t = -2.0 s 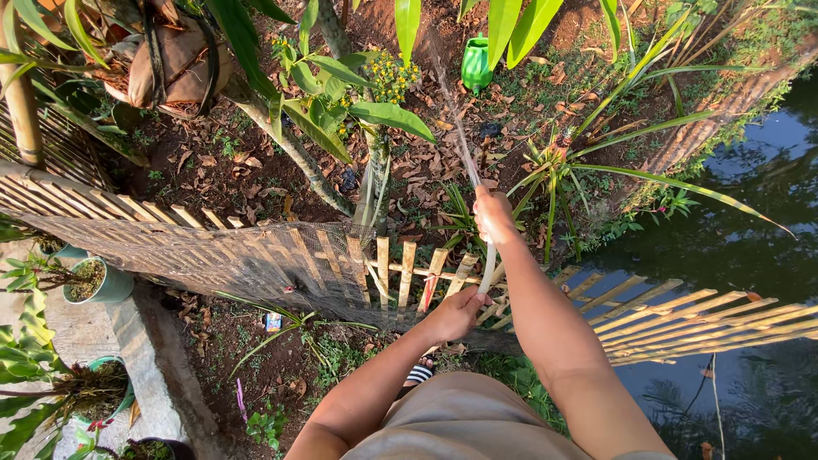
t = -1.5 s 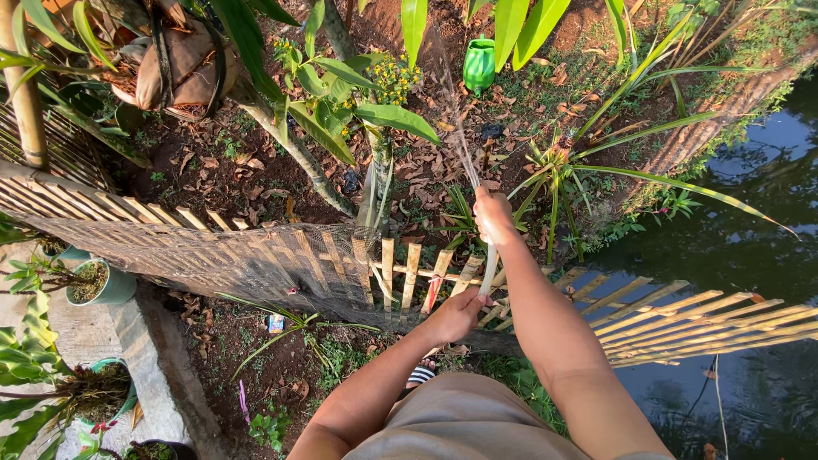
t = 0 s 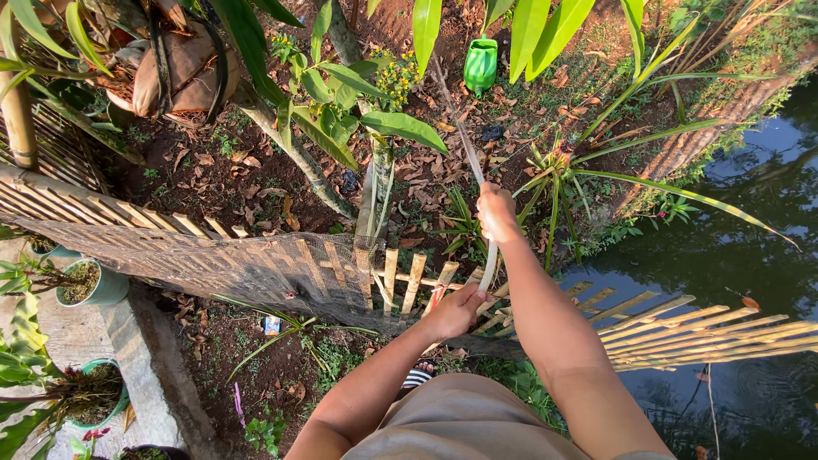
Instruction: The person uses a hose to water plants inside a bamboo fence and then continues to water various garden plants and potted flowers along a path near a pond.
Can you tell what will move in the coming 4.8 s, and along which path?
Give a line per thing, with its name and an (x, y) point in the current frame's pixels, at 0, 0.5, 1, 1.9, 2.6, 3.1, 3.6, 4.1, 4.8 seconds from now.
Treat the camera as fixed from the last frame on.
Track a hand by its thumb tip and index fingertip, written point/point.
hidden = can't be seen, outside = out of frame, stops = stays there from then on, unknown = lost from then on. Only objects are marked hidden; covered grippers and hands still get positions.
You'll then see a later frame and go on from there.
translucent white garden hose: (491, 262) (492, 261) (496, 264) (499, 265) (501, 271) (501, 274) (503, 275) (500, 270) (493, 264)
left hand: (483, 292)/(488, 301) (484, 293)/(489, 302) (486, 296)/(490, 305) (488, 296)/(494, 306) (490, 303)/(493, 314) (491, 307)/(495, 317) (491, 306)/(496, 316) (488, 301)/(493, 312) (484, 294)/(490, 303)
right hand: (485, 186)/(483, 207) (487, 187)/(487, 207) (491, 187)/(489, 208) (496, 186)/(489, 206) (499, 198)/(493, 218) (501, 199)/(496, 220) (503, 198)/(497, 219) (501, 195)/(493, 217) (489, 185)/(484, 209)

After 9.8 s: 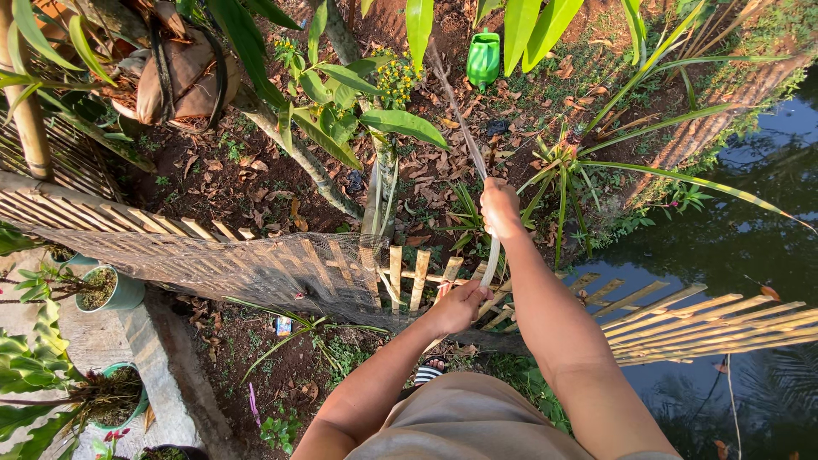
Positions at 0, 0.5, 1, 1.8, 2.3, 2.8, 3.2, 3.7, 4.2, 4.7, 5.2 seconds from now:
right hand: (488, 179)/(486, 201) (493, 182)/(491, 206) (496, 185)/(494, 208) (496, 185)/(491, 210) (495, 182)/(491, 206) (499, 184)/(495, 206) (498, 182)/(494, 204) (495, 185)/(493, 207) (499, 190)/(493, 210) (486, 185)/(484, 209) (477, 191)/(475, 216)

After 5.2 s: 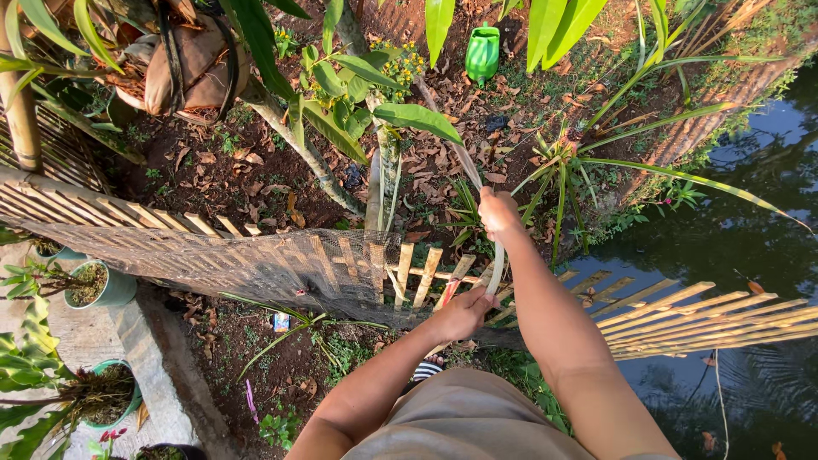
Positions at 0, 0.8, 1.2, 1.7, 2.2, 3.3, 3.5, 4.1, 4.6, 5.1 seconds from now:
translucent white garden hose: (498, 263) (459, 244) (441, 235) (431, 232) (493, 261) (534, 285) (544, 292) (549, 316) (557, 326) (552, 329)
left hand: (490, 295)/(495, 307) (456, 269)/(467, 278) (434, 262)/(442, 268) (423, 274)/(427, 259) (462, 291)/(472, 283) (497, 309)/(507, 312) (507, 315)/(516, 320) (512, 338)/(518, 342) (514, 349)/(519, 352) (512, 352)/(518, 354)
right hand: (486, 188)/(485, 213) (446, 182)/(442, 173) (428, 172)/(427, 153) (416, 165)/(412, 146) (508, 200)/(505, 206) (565, 222)/(568, 227) (583, 227)/(587, 231) (597, 252)/(596, 254) (619, 263)/(620, 263) (611, 262)/(611, 262)

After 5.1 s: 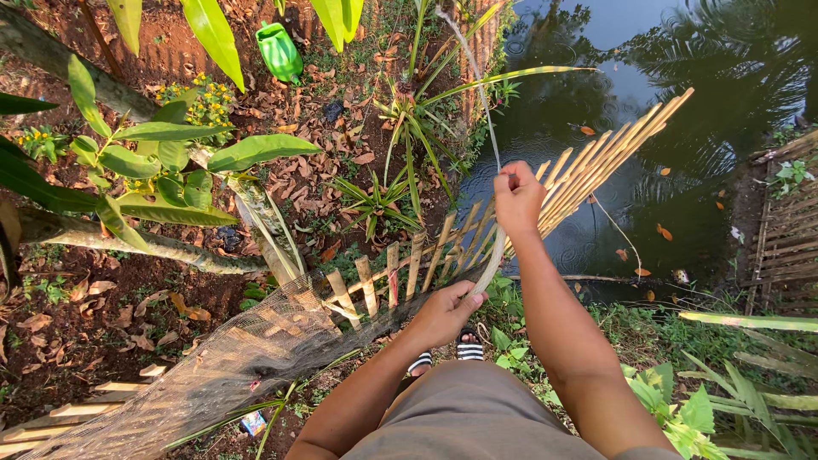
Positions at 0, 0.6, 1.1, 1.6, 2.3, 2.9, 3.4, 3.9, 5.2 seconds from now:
translucent white garden hose: (495, 257) (500, 258) (511, 255) (529, 253) (528, 246) (516, 241) (510, 239) (524, 236) (602, 245)
left hand: (480, 298)/(484, 295) (483, 301)/(487, 301) (500, 296)/(501, 298) (518, 297)/(519, 298) (521, 289)/(521, 291) (505, 281)/(504, 286) (497, 277)/(499, 279) (513, 276)/(512, 278) (602, 287)/(595, 292)
right hand: (502, 175)/(502, 175) (507, 175)/(505, 174) (514, 173)/(513, 173) (528, 172)/(527, 174) (534, 164)/(533, 165) (528, 160)/(528, 161) (525, 155)/(524, 156) (535, 148)/(535, 148) (600, 156)/(601, 157)

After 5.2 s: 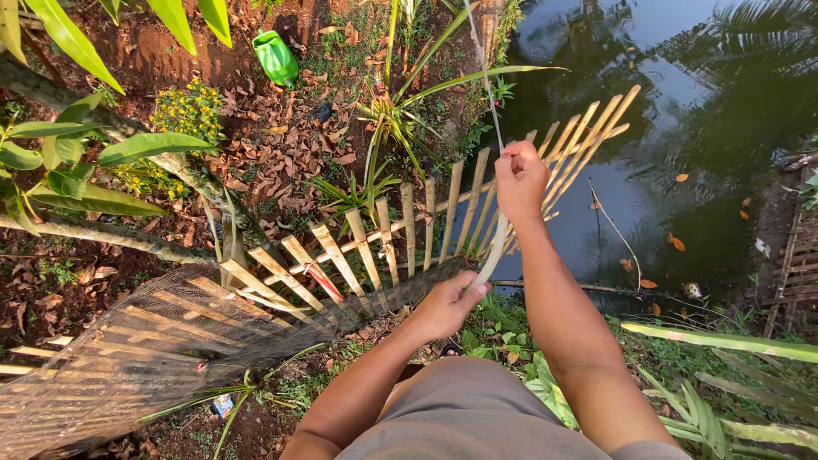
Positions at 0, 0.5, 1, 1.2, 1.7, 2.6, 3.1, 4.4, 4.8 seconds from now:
translucent white garden hose: (496, 247) (504, 250) (504, 247) (503, 247) (482, 241) (451, 223) (436, 217) (424, 211) (422, 212)
left hand: (483, 289)/(484, 294) (492, 294)/(490, 301) (492, 291)/(492, 296) (488, 290)/(487, 295) (466, 282)/(463, 291) (430, 263)/(434, 266) (416, 256)/(420, 264) (404, 250)/(407, 257) (401, 250)/(408, 256)
right hand: (503, 156)/(504, 157) (509, 162)/(510, 162) (510, 159)/(512, 159) (510, 159)/(511, 160) (492, 154)/(492, 155) (477, 134)/(478, 135) (463, 127)/(465, 127) (453, 120)/(453, 122) (450, 120)/(450, 123)

